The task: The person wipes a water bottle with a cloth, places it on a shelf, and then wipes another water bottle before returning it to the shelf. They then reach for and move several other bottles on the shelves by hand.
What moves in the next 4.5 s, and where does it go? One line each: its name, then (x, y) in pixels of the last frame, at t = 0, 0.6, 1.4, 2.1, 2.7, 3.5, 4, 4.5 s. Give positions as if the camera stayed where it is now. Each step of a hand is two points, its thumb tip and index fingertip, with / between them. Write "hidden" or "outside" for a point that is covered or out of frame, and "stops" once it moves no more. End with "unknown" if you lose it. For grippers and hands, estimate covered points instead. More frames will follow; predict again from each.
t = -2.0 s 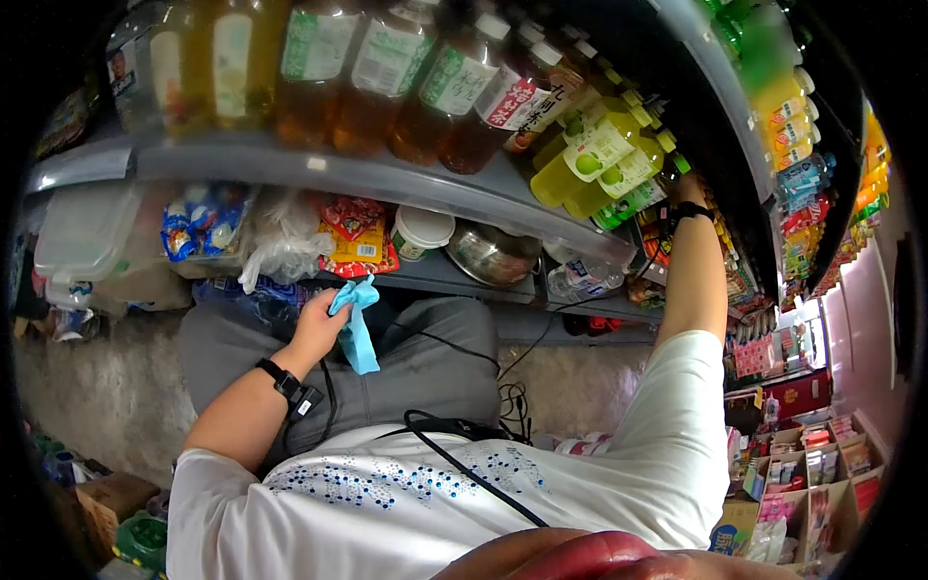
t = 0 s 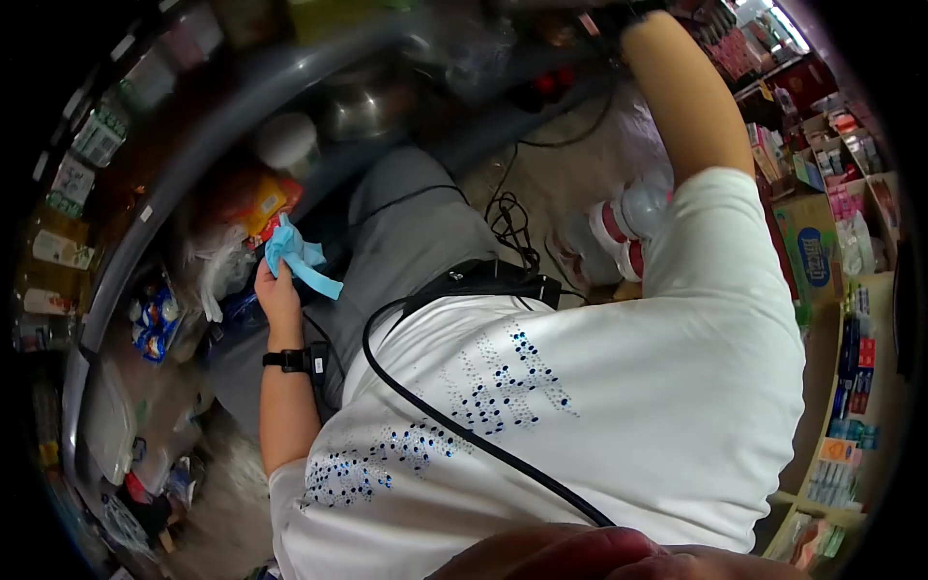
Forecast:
light blue cloth: hidden (268, 241) (254, 261) (271, 247) (274, 241) (283, 239) (251, 248) (286, 238)
clear water bottle with blue label: hidden (331, 167) (275, 256) (312, 257) (298, 235) (300, 227) (300, 264) (301, 225)

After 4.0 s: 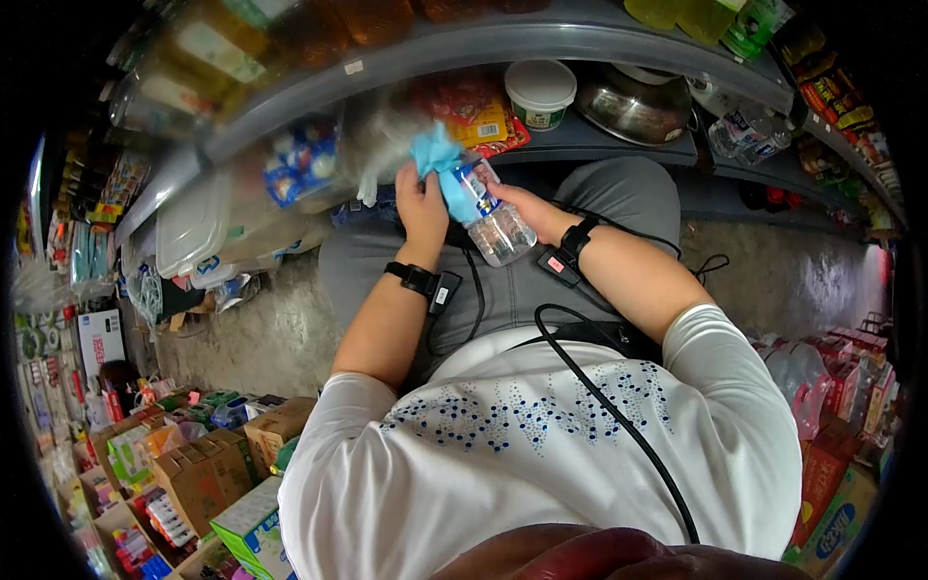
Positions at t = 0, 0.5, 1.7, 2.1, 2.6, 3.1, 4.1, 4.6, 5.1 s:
light blue cloth: (442, 162) (486, 178) (469, 173) (470, 175) (486, 177) (471, 174) (490, 185) (453, 168) (466, 170)
clear water bottle with blue label: (484, 210) (508, 175) (495, 191) (498, 195) (511, 172) (498, 191) (510, 170) (495, 211) (500, 200)
left hand: (439, 169)/(435, 156) (479, 190)/(478, 177) (470, 185)/(466, 173) (463, 181)/(459, 169) (481, 194)/(482, 177) (470, 185)/(470, 170) (485, 199)/(489, 185) (455, 176)/(453, 163) (455, 179)/(455, 165)
right hand: (492, 177)/(473, 195) (512, 153)/(488, 169) (506, 163)/(487, 178) (503, 167)/(485, 183) (519, 148)/(493, 160) (507, 159)/(487, 174) (520, 149)/(494, 161) (496, 174)/(481, 190) (499, 171)/(481, 188)

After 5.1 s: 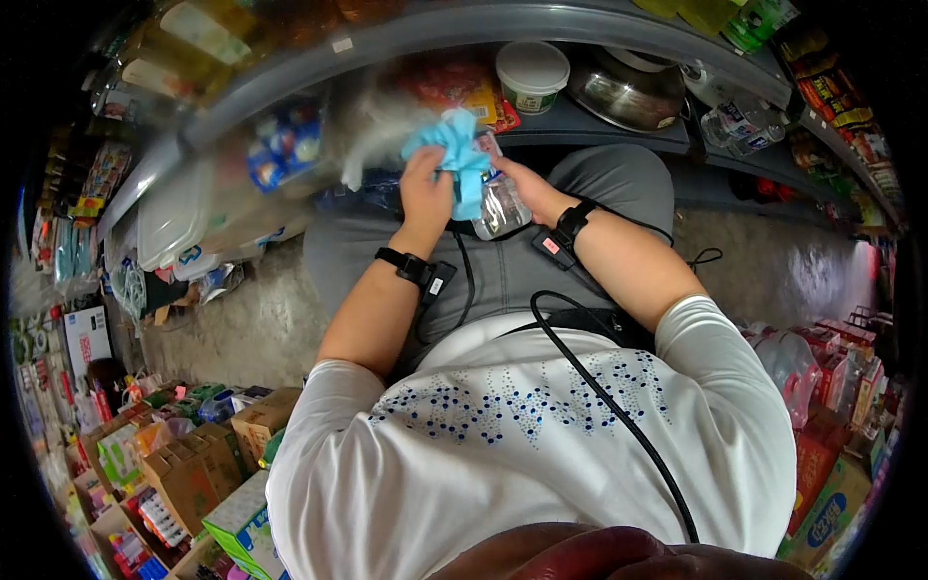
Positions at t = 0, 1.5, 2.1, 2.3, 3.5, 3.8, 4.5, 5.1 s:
light blue cloth: (457, 152) (469, 160) (478, 168) (470, 160) (469, 157) (478, 165) (460, 163) (447, 150)
clear water bottle with blue label: (492, 183) (495, 175) (501, 156) (495, 170) (489, 174) (502, 150) (489, 153) (491, 184)
left hand: (445, 161)/(445, 147) (454, 163)/(455, 149) (472, 179)/(476, 165) (452, 163)/(452, 149) (468, 174)/(471, 160) (469, 175)/(472, 160) (459, 165)/(458, 152) (437, 157)/(435, 141)
right hand: (490, 154)/(471, 171) (494, 150)/(476, 166) (510, 132)/(483, 146) (495, 148)/(476, 164) (499, 147)/(479, 160) (519, 129)/(486, 144) (513, 130)/(477, 147) (497, 145)/(470, 165)

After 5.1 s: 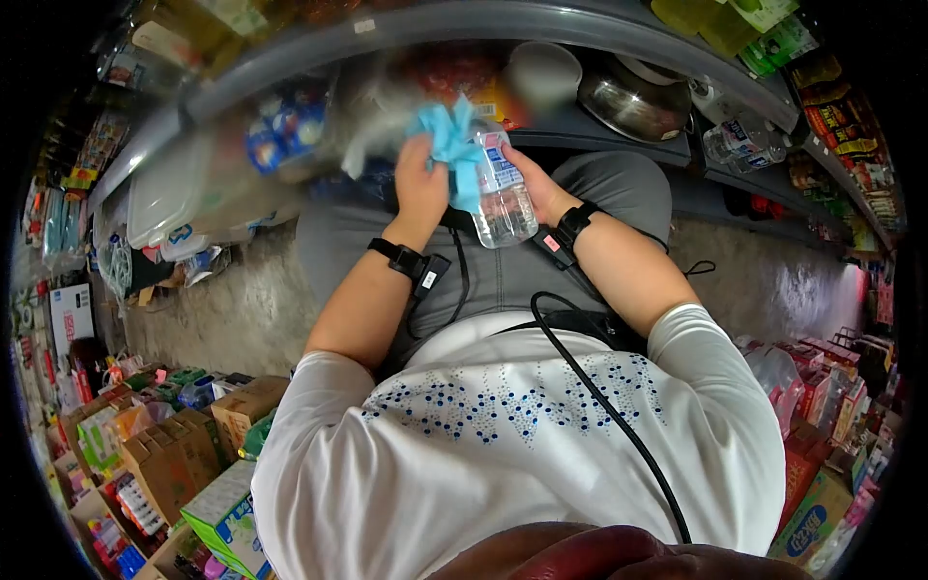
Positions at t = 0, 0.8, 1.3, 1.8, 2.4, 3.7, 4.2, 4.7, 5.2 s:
light blue cloth: (452, 144) (463, 146) (485, 164) (455, 143) (473, 156) (475, 159) (476, 168) (461, 150) (470, 156)
clear water bottle with blue label: (494, 181) (499, 183) (510, 157) (496, 188) (498, 168) (511, 154) (508, 154) (501, 170) (501, 160)
left hand: (442, 149)/(442, 134) (447, 151)/(447, 138) (476, 173)/(479, 161) (452, 153)/(452, 139) (464, 157)/(464, 143) (468, 166)/(472, 146) (473, 170)/(471, 157) (458, 157)/(458, 144) (455, 158)/(453, 143)
right hand: (503, 143)/(474, 160) (498, 147)/(472, 162) (524, 127)/(494, 137) (502, 145)/(476, 159) (508, 140)/(483, 153) (529, 124)/(490, 138) (533, 121)/(495, 133) (523, 127)/(484, 150) (517, 131)/(482, 142)

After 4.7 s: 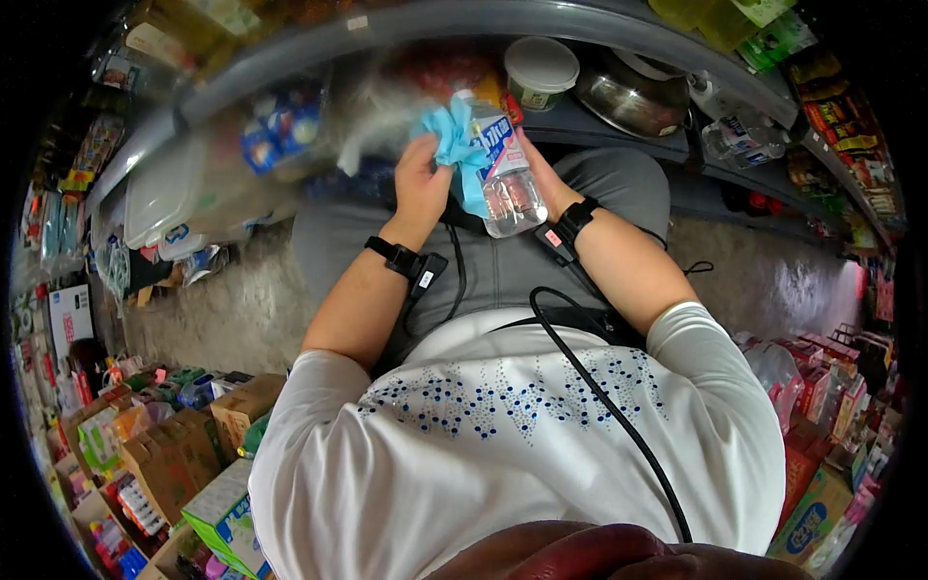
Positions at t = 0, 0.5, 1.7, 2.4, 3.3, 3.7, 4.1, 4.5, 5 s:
clear water bottle with blue label: (499, 165) (498, 155) (499, 153) (501, 151) (501, 152) (495, 166) (506, 144) (510, 137) (512, 136)
left hand: (455, 153)/(456, 139) (452, 154)/(450, 138) (472, 174)/(478, 161) (464, 165)/(464, 150) (464, 159)/(464, 148) (459, 153)/(460, 139) (461, 177)/(462, 163) (464, 170)/(472, 155) (464, 168)/(468, 154)
right hand: (521, 122)/(482, 146) (515, 126)/(480, 137) (519, 123)/(487, 136) (524, 120)/(479, 134) (525, 119)/(481, 132) (512, 128)/(475, 144) (530, 119)/(484, 130) (530, 119)/(491, 124) (527, 119)/(490, 125)

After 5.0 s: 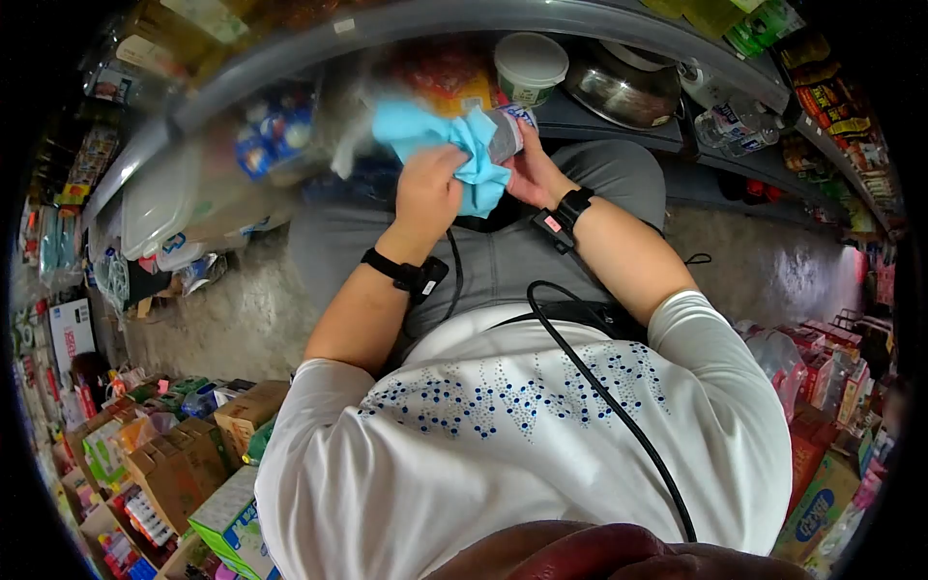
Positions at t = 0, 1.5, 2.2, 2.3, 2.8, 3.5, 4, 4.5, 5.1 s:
light blue cloth: (450, 146) (474, 157) (378, 147) (387, 149) (403, 157) (426, 154) (426, 155) (434, 156) (446, 157)
clear water bottle with blue label: (503, 132) (512, 132) (484, 137) (491, 142) (744, 181) hidden (796, 26) (796, 25) hidden
left hand: (456, 165)/(460, 151) (470, 175)/(478, 162) (395, 137)/(394, 119) (397, 140)/(401, 119) (421, 145)/(423, 124) (416, 140)/(428, 126) (415, 148)/(427, 134) unknown
right hand: (518, 114)/(481, 122) (518, 115)/(480, 123) (517, 94)/(469, 113) (520, 91)/(475, 113) (824, 199)/(783, 139) unknown

